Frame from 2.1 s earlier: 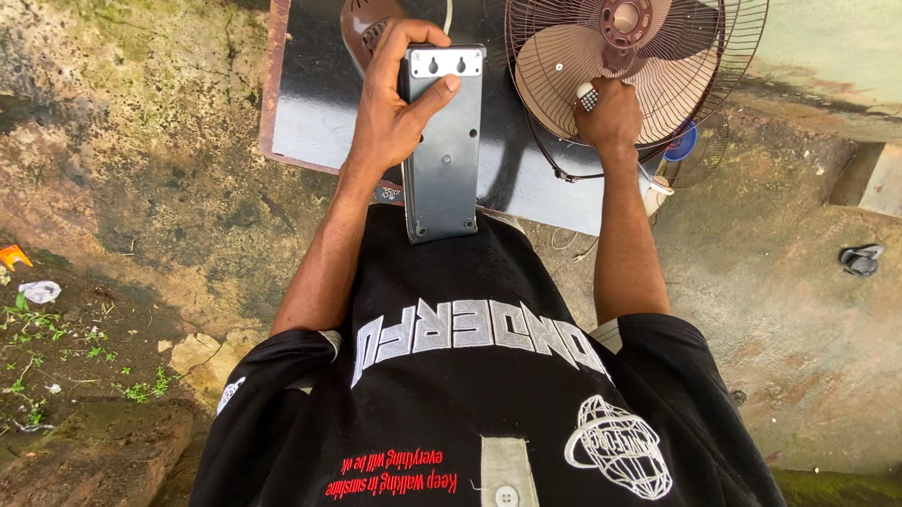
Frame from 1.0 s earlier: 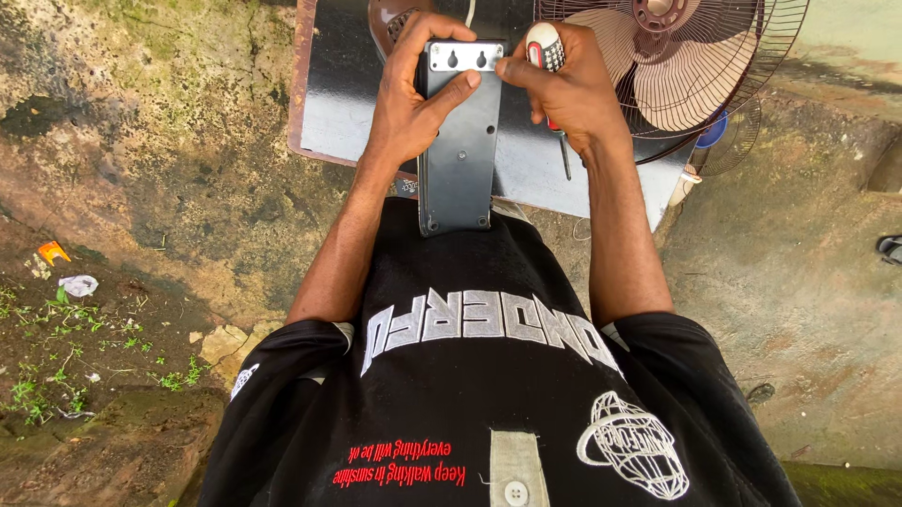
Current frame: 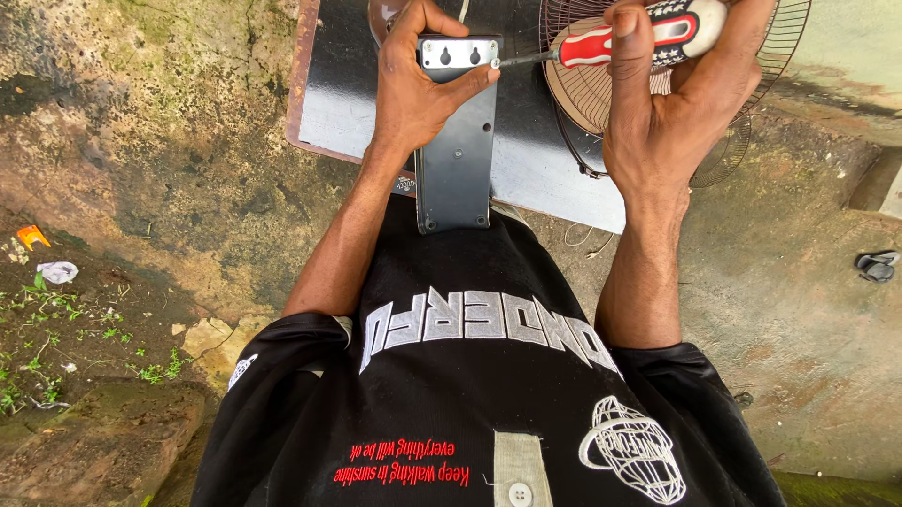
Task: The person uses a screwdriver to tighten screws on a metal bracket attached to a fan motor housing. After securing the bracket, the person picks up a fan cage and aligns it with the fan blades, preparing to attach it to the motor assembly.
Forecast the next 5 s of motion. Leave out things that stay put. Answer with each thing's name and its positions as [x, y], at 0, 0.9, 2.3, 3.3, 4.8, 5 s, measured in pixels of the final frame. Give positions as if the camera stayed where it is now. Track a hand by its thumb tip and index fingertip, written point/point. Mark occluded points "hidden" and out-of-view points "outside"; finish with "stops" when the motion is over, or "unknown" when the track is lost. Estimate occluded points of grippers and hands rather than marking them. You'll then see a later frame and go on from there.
stars-and-stripes screwdriver: [620, 41] [563, 83] [563, 75] [558, 79] [561, 62] [570, 69]
right hand: [631, 21]/outside [566, 117]/[590, 65] [553, 98]/[591, 35] [557, 107]/[599, 53] [562, 90]/[609, 29] [576, 82]/[616, 30]

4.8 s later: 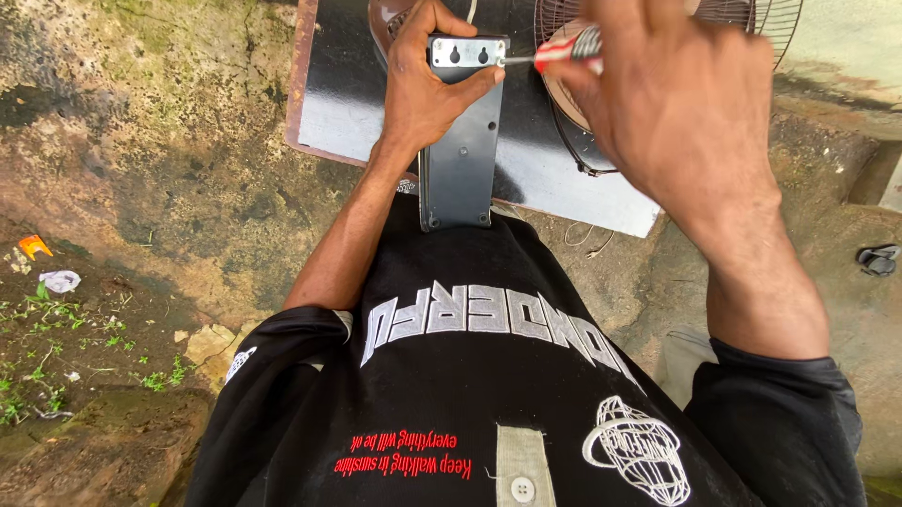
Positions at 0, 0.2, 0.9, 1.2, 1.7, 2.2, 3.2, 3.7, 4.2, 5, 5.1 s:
fan motor assembly with grey base: [461, 127] [458, 123] [461, 129] [461, 128] [460, 130] [462, 132] [450, 125] [459, 133] [466, 139] [452, 109] [452, 109]
stars-and-stripes screwdriver: [561, 54] [569, 59] [563, 56] [562, 56] [560, 67] [551, 68] [570, 82] [561, 93] [579, 109] [634, 58] [611, 68]
small silver screw: [500, 62] [497, 62] [501, 68] [502, 66] [498, 68] [504, 74] [479, 60] hidden hidden hidden hidden
left hand: [499, 71]/[467, 43] [496, 69]/[464, 41] [499, 75]/[468, 50] [498, 75]/[466, 48] [498, 77]/[466, 50] [501, 83]/[471, 53] [480, 71]/[443, 45] [494, 84]/[459, 51] [511, 102]/[480, 82] [469, 29]/[436, 9] [472, 29]/[437, 12]
right hand: [563, 81]/[607, 20] [576, 72]/[613, 18] [570, 66]/outside [555, 83]/[608, 5] [558, 84]/[604, 31] [549, 105]/[584, 37] [578, 100]/[614, 63] [578, 101]/[558, 81] [564, 115]/[587, 76] [611, 53]/[611, 50] [596, 68]/[601, 59]

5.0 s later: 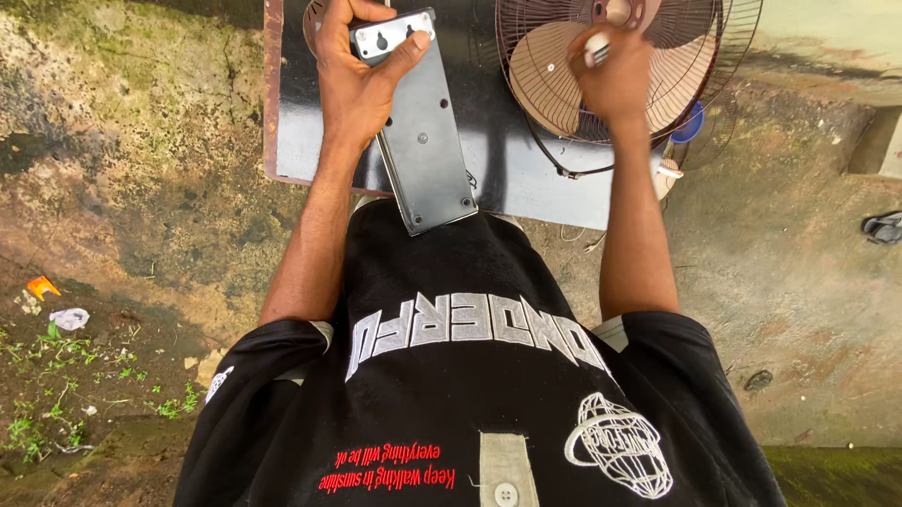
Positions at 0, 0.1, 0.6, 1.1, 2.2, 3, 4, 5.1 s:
fan motor assembly with grey base: [417, 120] [416, 120] [415, 119] [423, 124] [427, 126] stops
stars-and-stripes screwdriver: [598, 52] [577, 64] [569, 64] [491, 46] [467, 51] [487, 44] [463, 73] [465, 68]
small silver screw: [551, 68] [551, 68] [504, 58] [434, 43] [411, 72] [412, 70] [415, 72] [419, 71]
left hand: [425, 40]/[390, 24] [427, 40]/[390, 27] [415, 53]/[384, 33] [431, 64]/[414, 34] [427, 70]/[431, 50] [427, 71]/[432, 45] [439, 69]/[433, 46] [443, 67]/[435, 45]
right hand: [574, 50]/[574, 47] [563, 65]/[567, 56] [558, 69]/[569, 58] [443, 44]/[442, 35] [421, 54]/[435, 30] [482, 18]/outside [479, 108]/[501, 28] [474, 95]/[499, 20]

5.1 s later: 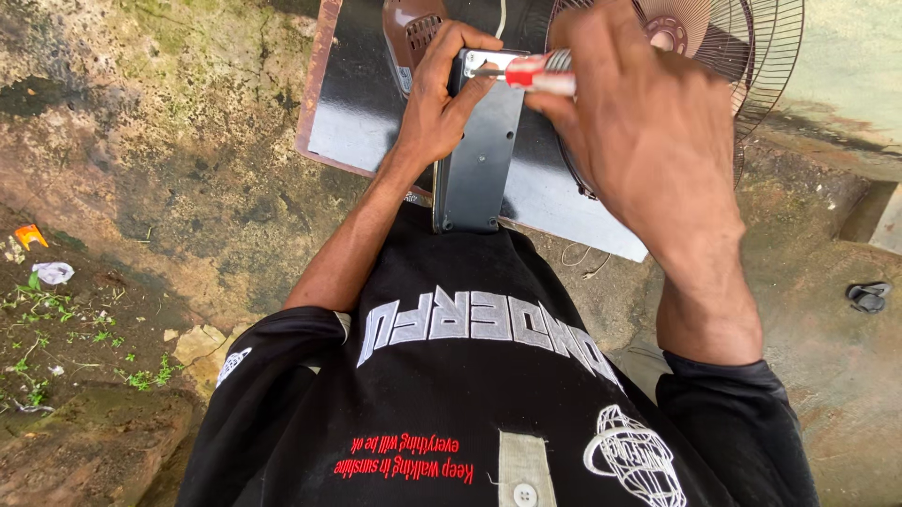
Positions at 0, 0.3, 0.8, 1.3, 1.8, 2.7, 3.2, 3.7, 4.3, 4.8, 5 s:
stars-and-stripes screwdriver: [536, 73] [525, 78] [545, 83] [535, 98] [534, 81] [541, 78] [532, 88] [523, 81] [550, 86] [541, 79] [536, 120]
right hand: [538, 100]/[579, 32] [530, 99]/[561, 60] [554, 102]/[589, 41] [563, 129]/[582, 75] [541, 97]/[572, 65] [553, 114]/[593, 55] [539, 119]/[577, 68] [552, 103]/[563, 83] [545, 119]/[587, 69] [545, 86]/[592, 59] [529, 159]/[563, 111]

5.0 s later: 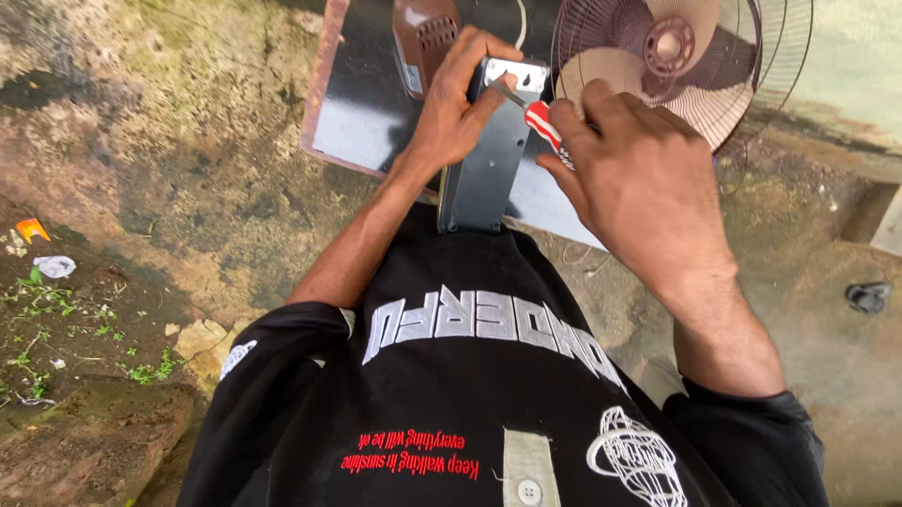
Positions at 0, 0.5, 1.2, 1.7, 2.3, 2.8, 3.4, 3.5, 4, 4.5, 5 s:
fan motor assembly with grey base: [488, 134] [490, 140] [490, 147] [489, 149] [480, 125] [486, 101] [486, 99] [479, 98] [431, 89] [430, 48] [453, 29]
stars-and-stripes screwdriver: [543, 124] [566, 122] [568, 134] [558, 143] [520, 103] [542, 93] [550, 95] [545, 97] [499, 59] [502, 85] [503, 103]
left hand: [512, 82]/[511, 63] [517, 88]/[518, 71] [523, 93]/[520, 76] [512, 95]/[511, 78] [475, 97]/[481, 48] [415, 49]/[383, 34] [420, 69]/[403, 62] [409, 69]/[388, 59] [360, 89]/[315, 94] [377, 36]/[321, 30] [395, 9]/[335, 4]
right hand: [535, 162]/[570, 115] [555, 155]/[554, 106] [570, 146]/[543, 114] [563, 147]/[550, 149] [457, 139]/[530, 90] [502, 112]/[552, 82] [508, 118]/[545, 89] [504, 122]/[538, 92] [478, 67]/[501, 57] [490, 89]/[505, 78] [493, 102]/[501, 94]

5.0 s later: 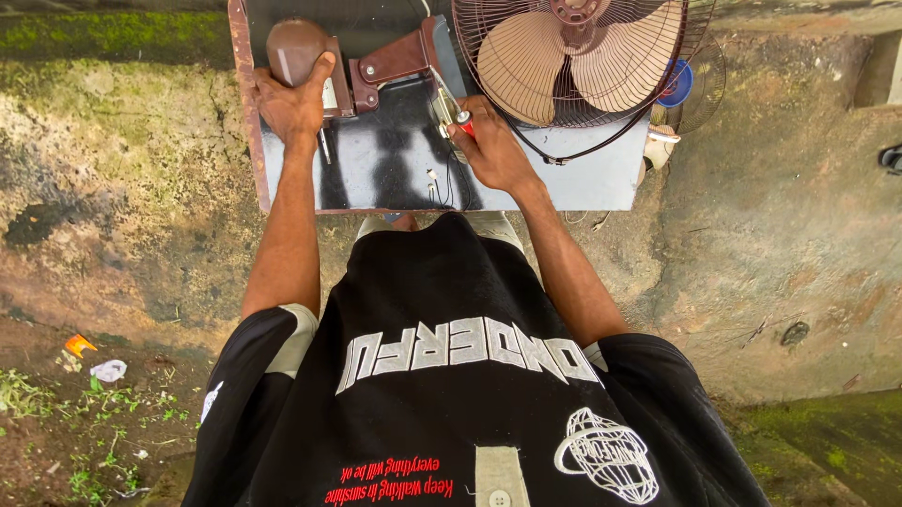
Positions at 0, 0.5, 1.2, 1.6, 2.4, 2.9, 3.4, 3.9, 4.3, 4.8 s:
fan motor assembly with grey base: [392, 68] [373, 69] [373, 69] [373, 69] [373, 69] [373, 69] [373, 69] [373, 69] [400, 78] [413, 87]
stars-and-stripes screwdriver: [464, 121] [589, 131] [617, 142] [626, 148] [603, 66] [596, 19] [595, 17] [662, 41] stops
wire fan cage with ring hub: [578, 17] [578, 17] [578, 17] outside outside [395, 8] [415, 29] [370, 4] [329, 49] [325, 49]
left hand: [332, 59]/[275, 71] [327, 95]/[293, 86] [509, 113]/[492, 99] [500, 116]/[481, 111] [313, 116]/[313, 74] [293, 134]/[301, 96] [302, 138]/[318, 100] [275, 150]/[283, 99] [257, 201]/[260, 148] [255, 187]/[257, 141]
right hand: [453, 126]/[460, 112] [566, 111]/[564, 116] [588, 120]/[582, 125] [590, 135]/[587, 128] [562, 97]/[582, 65] [580, 39]/[593, 11] [610, 1]/[587, 8] [490, 65]/[480, 43] [393, 105]/[391, 33] [423, 131]/[427, 64]

